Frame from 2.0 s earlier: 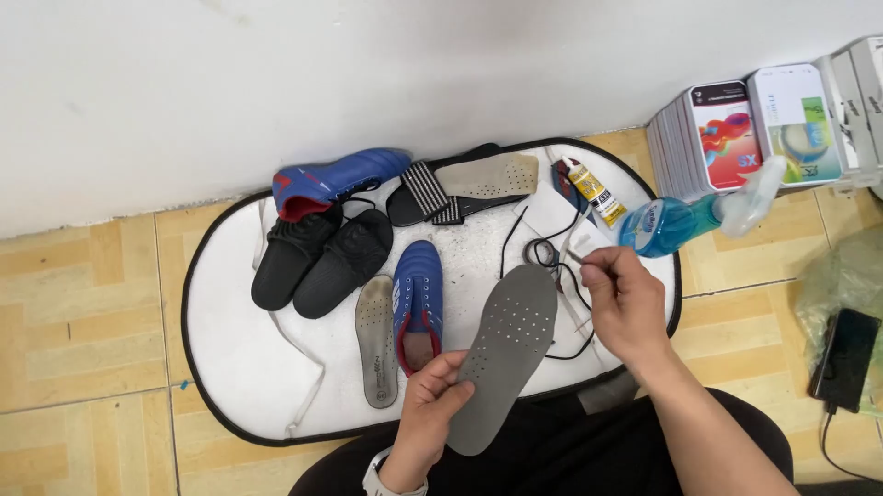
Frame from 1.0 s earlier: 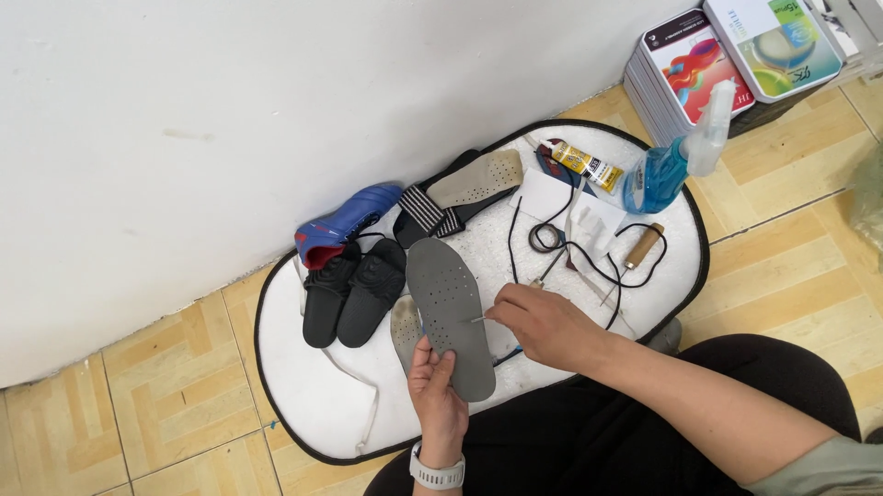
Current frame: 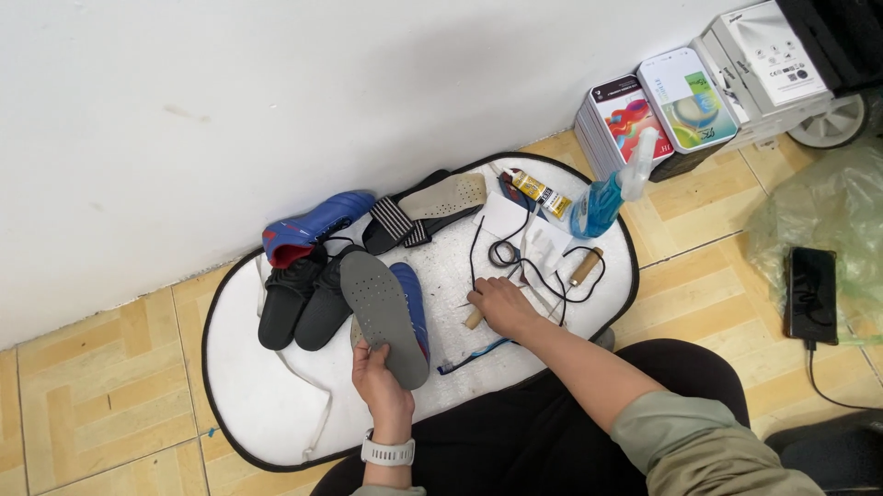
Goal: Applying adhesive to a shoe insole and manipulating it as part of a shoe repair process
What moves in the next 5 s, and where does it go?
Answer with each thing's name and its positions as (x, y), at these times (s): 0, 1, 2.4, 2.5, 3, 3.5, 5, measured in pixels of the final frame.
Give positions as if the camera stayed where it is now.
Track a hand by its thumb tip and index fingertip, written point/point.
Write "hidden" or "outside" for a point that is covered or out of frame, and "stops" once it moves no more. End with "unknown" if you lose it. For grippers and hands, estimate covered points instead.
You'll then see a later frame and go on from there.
dark gray perforated insole: (384, 318) (460, 332) (445, 359) (445, 355) (437, 359) (455, 394) (451, 398)
small yellow-handled knife: (472, 302) (484, 276) stops
small white wiping cloth: (546, 247) (546, 247) (540, 246) (538, 243) (496, 257) (435, 337) (426, 335)
left hand: (385, 348)/(375, 330) (448, 355)/(451, 336) (443, 352)/(453, 331) (444, 350)/(446, 321) (439, 377)/(428, 319) (402, 338)/(430, 322) (414, 341)/(443, 329)
right hand: (489, 307)/(478, 304) (465, 287)/(475, 266) (543, 258)/(535, 220) (539, 260)/(532, 243) (484, 288)/(489, 292) (427, 357)/(420, 323) (430, 322)/(433, 334)

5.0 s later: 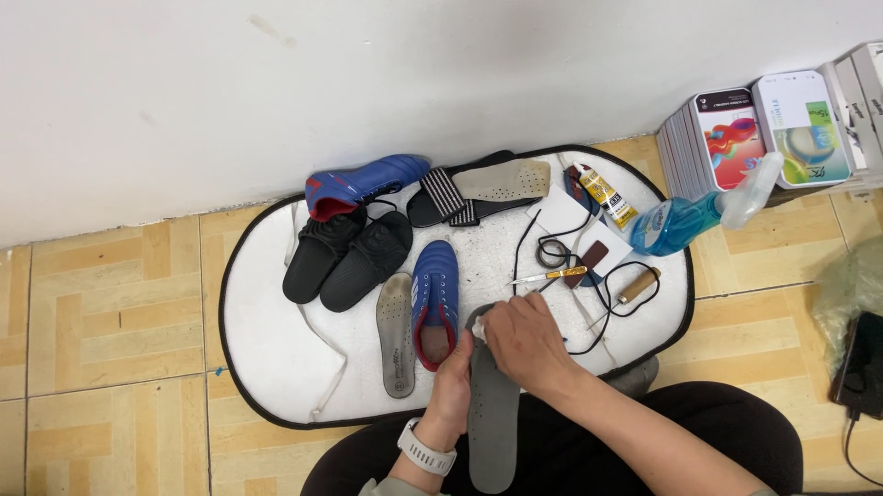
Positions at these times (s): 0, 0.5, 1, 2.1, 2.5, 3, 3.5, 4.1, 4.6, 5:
dark gray perforated insole: (493, 400) (524, 405) (512, 391) (459, 339) (495, 327) (504, 341) (488, 341) (476, 379) (494, 384) (508, 385)
small white wiping cloth: (480, 328) (501, 308) (519, 291) (609, 240) (581, 269) stops
yellow and white glue tube: (607, 196) (607, 196) (607, 196) (607, 196) (595, 188) (530, 324) (550, 316) (577, 313) (579, 317) (559, 322)
small white glue cap: (577, 167) (577, 167) (577, 167) (577, 167) (574, 168) (492, 306) (454, 305) (464, 287) (473, 271) (473, 271)
left hand: (465, 332)/(493, 324) (487, 357)/(510, 348) (480, 346)/(511, 341) (403, 323)/(422, 313) (464, 308)/(471, 332) (471, 327)/(482, 306) (463, 305)/(469, 311) (471, 341)/(431, 281) (486, 349)/(474, 312) (489, 346)/(490, 315)
right hand: (491, 317)/(492, 330) (499, 290)/(506, 301) (516, 282)/(523, 285) (554, 246)/(580, 258) (591, 203)/(602, 184) (527, 347)/(517, 332) (544, 342)/(535, 313) (605, 324)/(562, 290) (571, 333)/(539, 305) (527, 331)/(525, 308)

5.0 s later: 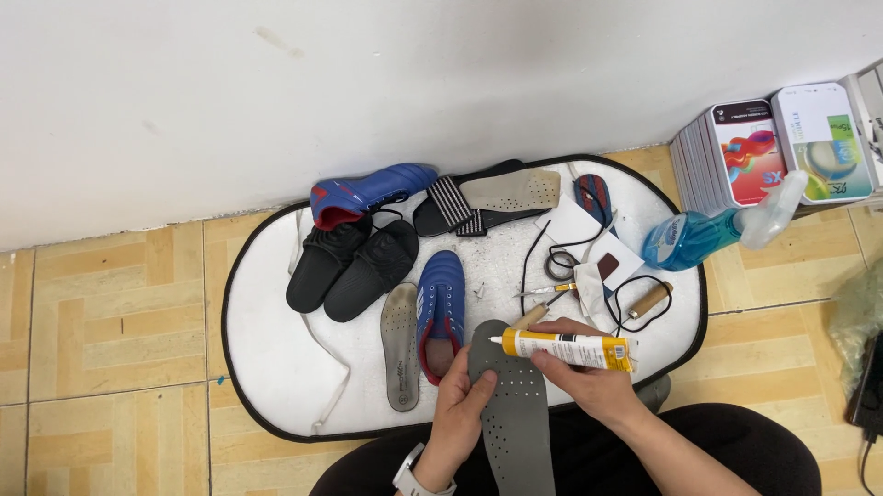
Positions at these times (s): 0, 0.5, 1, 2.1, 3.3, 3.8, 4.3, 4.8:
yellow and white glue tube: (567, 349) (573, 356) (567, 358) (561, 366) (554, 378) (580, 363) (576, 362) (561, 367)
right hand: (534, 356)/(531, 331) (538, 358)/(537, 331) (533, 359)/(535, 331) (527, 366)/(529, 337) (520, 380)/(519, 348) (543, 360)/(543, 334) (542, 361)/(540, 336) (526, 372)/(525, 341)

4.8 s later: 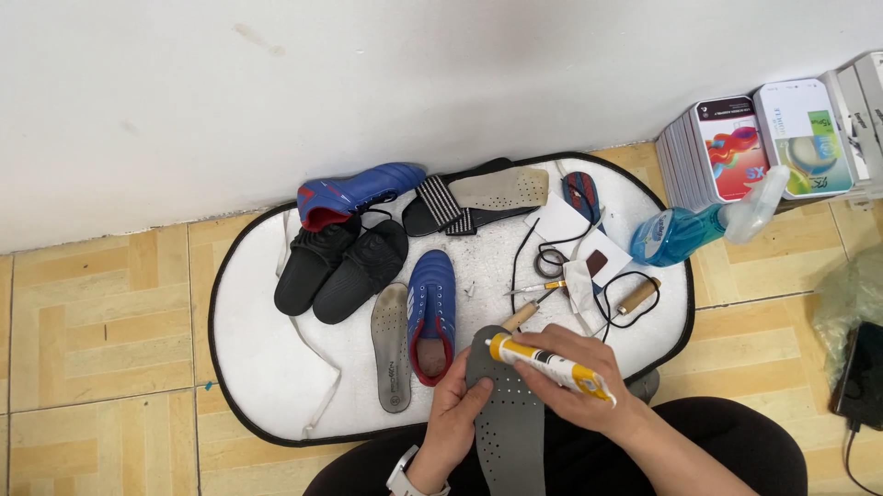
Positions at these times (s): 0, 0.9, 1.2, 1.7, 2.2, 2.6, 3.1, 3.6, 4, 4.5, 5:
dark gray perforated insole: (506, 415) (507, 418) (505, 418) (495, 413) (486, 413) (485, 416) (486, 417) (488, 413) (488, 412) (485, 416) (491, 411)
yellow and white glue tube: (549, 364) (543, 373) (542, 375) (547, 364) (542, 367) (534, 382) (533, 382) (540, 370) (537, 366) (530, 380) (538, 363)
left hand: (489, 376)/(494, 341) (492, 378)/(494, 342) (492, 375)/(500, 341) (488, 384)/(501, 351) (487, 375)/(491, 346) (489, 378)/(485, 342) (493, 380)/(491, 346) (490, 378)/(489, 344) (488, 376)/(485, 343) (492, 378)/(489, 345) (487, 374)/(484, 370)
right hand: (516, 370)/(515, 338) (509, 382)/(504, 348) (510, 379)/(503, 352) (515, 369)/(509, 340) (510, 369)/(506, 339) (503, 388)/(497, 358) (499, 387)/(495, 359) (510, 375)/(506, 349) (507, 370)/(499, 344) (496, 389)/(493, 358) (512, 366)/(501, 343)

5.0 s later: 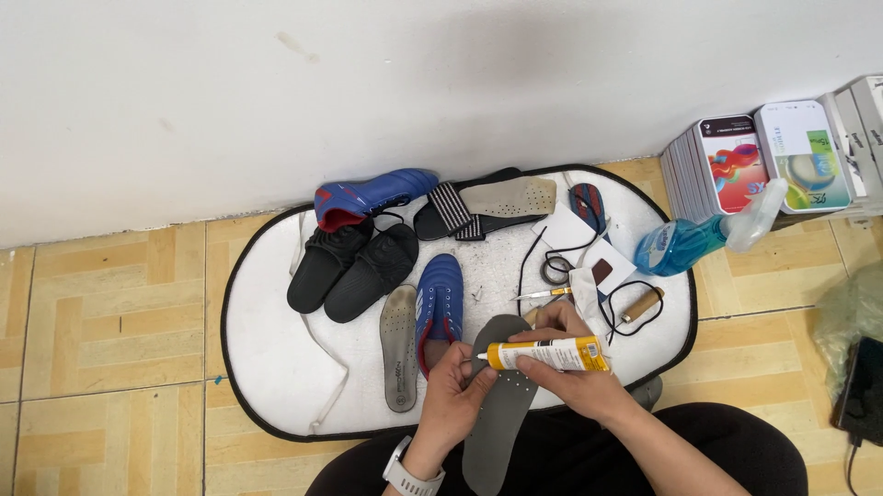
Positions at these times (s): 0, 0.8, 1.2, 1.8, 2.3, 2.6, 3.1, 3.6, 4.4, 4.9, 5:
dark gray perforated insole: (499, 404) (500, 376) (499, 378) (496, 381) (498, 381) (498, 381) (499, 379) (496, 380) (499, 384) (484, 310) (472, 324)
yellow and white glue tube: (546, 355) (555, 359) (554, 361) (542, 366) (544, 363) (545, 355) (550, 361) (537, 381) (583, 355) (594, 316) (584, 323)
left hand: (496, 367)/(493, 364) (497, 374)/(495, 339) (496, 375)/(493, 337) (495, 377)/(496, 341) (497, 379)/(495, 342) (496, 380)/(491, 340) (496, 377)/(492, 341) (498, 376)/(496, 341) (496, 382)/(500, 363) (404, 387)/(419, 317) (465, 371)/(438, 317)
right hand: (521, 358)/(511, 336) (522, 358)/(520, 328) (517, 360)/(521, 333) (506, 366)/(507, 340) (510, 361)/(509, 336) (511, 355)/(511, 330) (513, 363)/(514, 336) (502, 383)/(500, 355) (548, 359)/(542, 332) (573, 310)/(577, 292) (564, 320)/(561, 303)

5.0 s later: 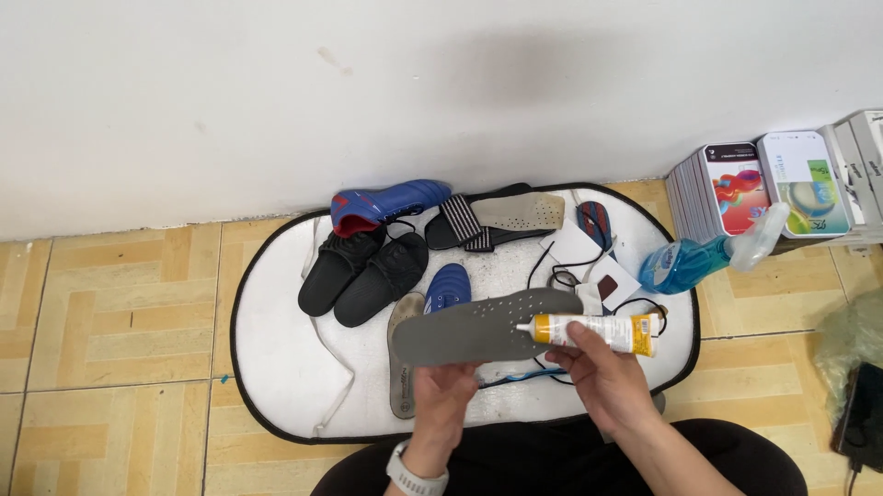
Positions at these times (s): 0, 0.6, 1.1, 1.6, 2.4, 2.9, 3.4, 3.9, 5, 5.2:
dark gray perforated insole: (486, 328) (473, 384) (474, 401) (473, 401) (470, 400) (476, 406) (479, 409) (480, 410) (487, 412) (488, 411)
yellow and white glue tube: (593, 332) (581, 356) (570, 360) (561, 367) (557, 386) (567, 370) (569, 367) (571, 365) (577, 354) (578, 353)
left hand: (480, 372)/(454, 320) (479, 379)/(477, 379) (478, 392)/(461, 405) (477, 393)/(461, 405) (474, 388)/(455, 403) (482, 396)/(462, 407) (484, 399)/(466, 409) (487, 402)/(475, 411) (497, 406)/(489, 402) (499, 407)/(494, 398)
right hand: (574, 328)/(571, 312) (550, 362)/(540, 347) (540, 366)/(533, 346) (531, 376)/(523, 353) (527, 401)/(517, 378) (535, 380)/(527, 358) (540, 378)/(531, 356) (539, 375)/(533, 351) (544, 359)/(540, 338) (546, 358)/(542, 334)

